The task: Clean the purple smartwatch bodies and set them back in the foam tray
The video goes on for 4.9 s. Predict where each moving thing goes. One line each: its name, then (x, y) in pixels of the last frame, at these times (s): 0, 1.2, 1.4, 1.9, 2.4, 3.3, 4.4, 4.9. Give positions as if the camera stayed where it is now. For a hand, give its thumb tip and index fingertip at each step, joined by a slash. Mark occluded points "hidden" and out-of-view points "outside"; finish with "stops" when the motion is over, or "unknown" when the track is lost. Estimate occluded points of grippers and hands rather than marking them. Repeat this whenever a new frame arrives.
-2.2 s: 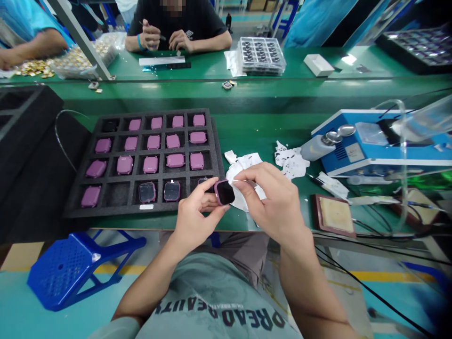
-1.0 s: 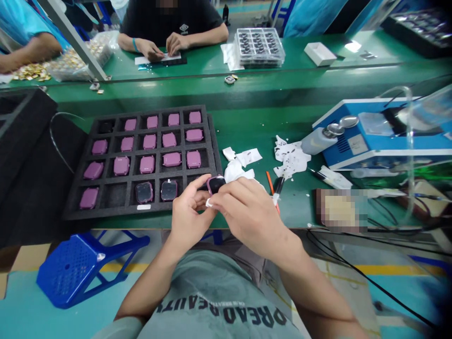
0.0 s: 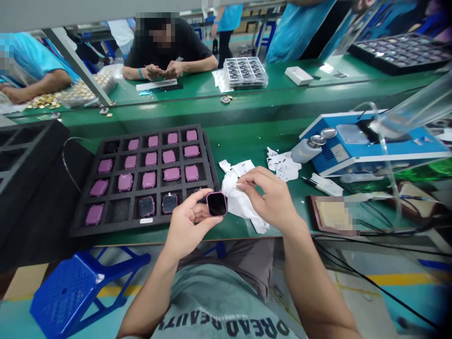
purple smartwatch body: (216, 203) (218, 204) (217, 206) (201, 201) (193, 203) (196, 205) (195, 206) (194, 209)
small white wipe: (237, 184) (216, 188) (227, 188) (231, 193) (223, 196) (201, 194) (200, 193) (211, 192)
left hand: (224, 217)/(213, 191) (224, 220)/(216, 193) (223, 219)/(216, 194) (205, 220)/(204, 188) (190, 222)/(200, 191) (196, 220)/(203, 192) (198, 221)/(203, 185) (211, 220)/(194, 175)
right hand: (240, 181)/(238, 187) (220, 188)/(217, 193) (229, 184)/(227, 189) (233, 191)/(232, 197) (226, 195)/(225, 201) (205, 193)/(204, 200) (205, 190)/(205, 197) (216, 192)/(215, 198)

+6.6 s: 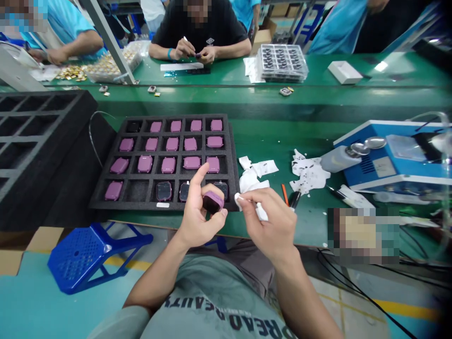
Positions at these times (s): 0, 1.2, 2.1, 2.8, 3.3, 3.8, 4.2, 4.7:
purple smartwatch body: (213, 201) (222, 204) (219, 188) (225, 190) (226, 192) (222, 191) (181, 172) (180, 175)
small white wipe: (238, 198) (241, 209) (259, 207) (234, 202) (240, 173) hidden hidden hidden
clear screen protector film: hidden hidden hidden hidden hidden (257, 180) (223, 177) (202, 159)
left hand: (229, 210)/(210, 164) (231, 210)/(216, 169) (232, 207)/(218, 169) (234, 207)/(224, 181) (236, 208)/(225, 184) (231, 207)/(219, 181) (192, 182)/(178, 160) (187, 192)/(178, 160)
right hand: (242, 200)/(238, 204) (244, 209)/(243, 212) (261, 207)/(260, 211) (241, 202)/(238, 205) (244, 172)/(242, 176) (259, 171)/(257, 173) (222, 168)/(223, 168) (205, 151)/(211, 157)

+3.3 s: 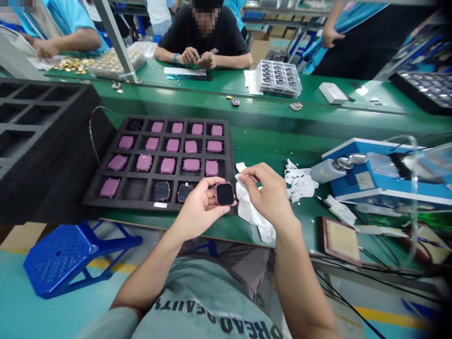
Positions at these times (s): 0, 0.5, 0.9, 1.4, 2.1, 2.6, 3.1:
purple smartwatch body: (225, 194) (221, 193) (182, 172) (181, 175) (183, 182) stops
clear screen protector film: hidden (254, 185) (222, 180) (202, 161) (183, 180) stops
left hand: (234, 211)/(224, 187) (230, 209)/(219, 184) (193, 183)/(179, 160) (187, 192)/(179, 161) (186, 198)/(185, 163) (187, 193)/(184, 163) (186, 187)/(184, 163)
right hand: (243, 176)/(240, 180) (257, 176)/(255, 178) (222, 171)/(222, 172) (205, 153)/(211, 160) (179, 177)/(194, 182) stops

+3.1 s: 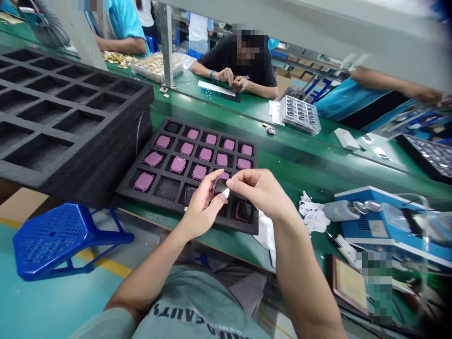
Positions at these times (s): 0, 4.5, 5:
purple smartwatch body: (221, 188) (238, 183) (240, 200)
right hand: (225, 183)/(232, 192) (231, 190)/(235, 172) unknown

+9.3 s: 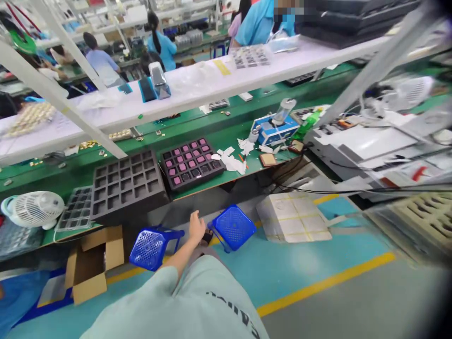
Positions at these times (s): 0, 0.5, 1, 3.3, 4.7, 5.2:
thin gray cord with metal tip: hidden hidden hidden (159, 139) (169, 154) (196, 162)
left hand: (207, 216)/(202, 211) (198, 186)/(198, 180) (178, 184)/(177, 179) (167, 152)/(164, 150) (182, 142)/(180, 144) (213, 128)/(211, 134)

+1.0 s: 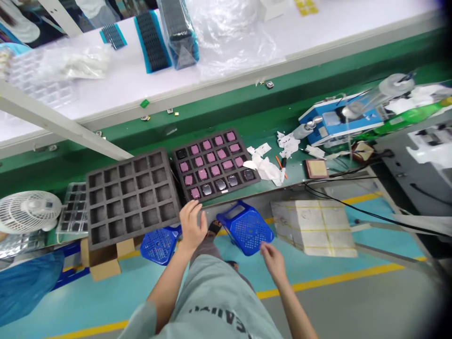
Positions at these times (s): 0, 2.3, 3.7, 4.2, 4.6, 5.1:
thin gray cord with metal tip: hidden (169, 127) (187, 158) (245, 207) (289, 279) outside
left hand: (201, 212)/(201, 205) (180, 146)/(175, 144) (206, 140)/(203, 142) (297, 153)/(277, 154) (398, 240)/(364, 234) (403, 317)/(370, 311)
right hand: (258, 239)/(258, 242) (272, 316)/(272, 320) (270, 292)/(269, 293) (307, 249)/(304, 248) (357, 282)/(350, 267) (417, 332)/(424, 324)

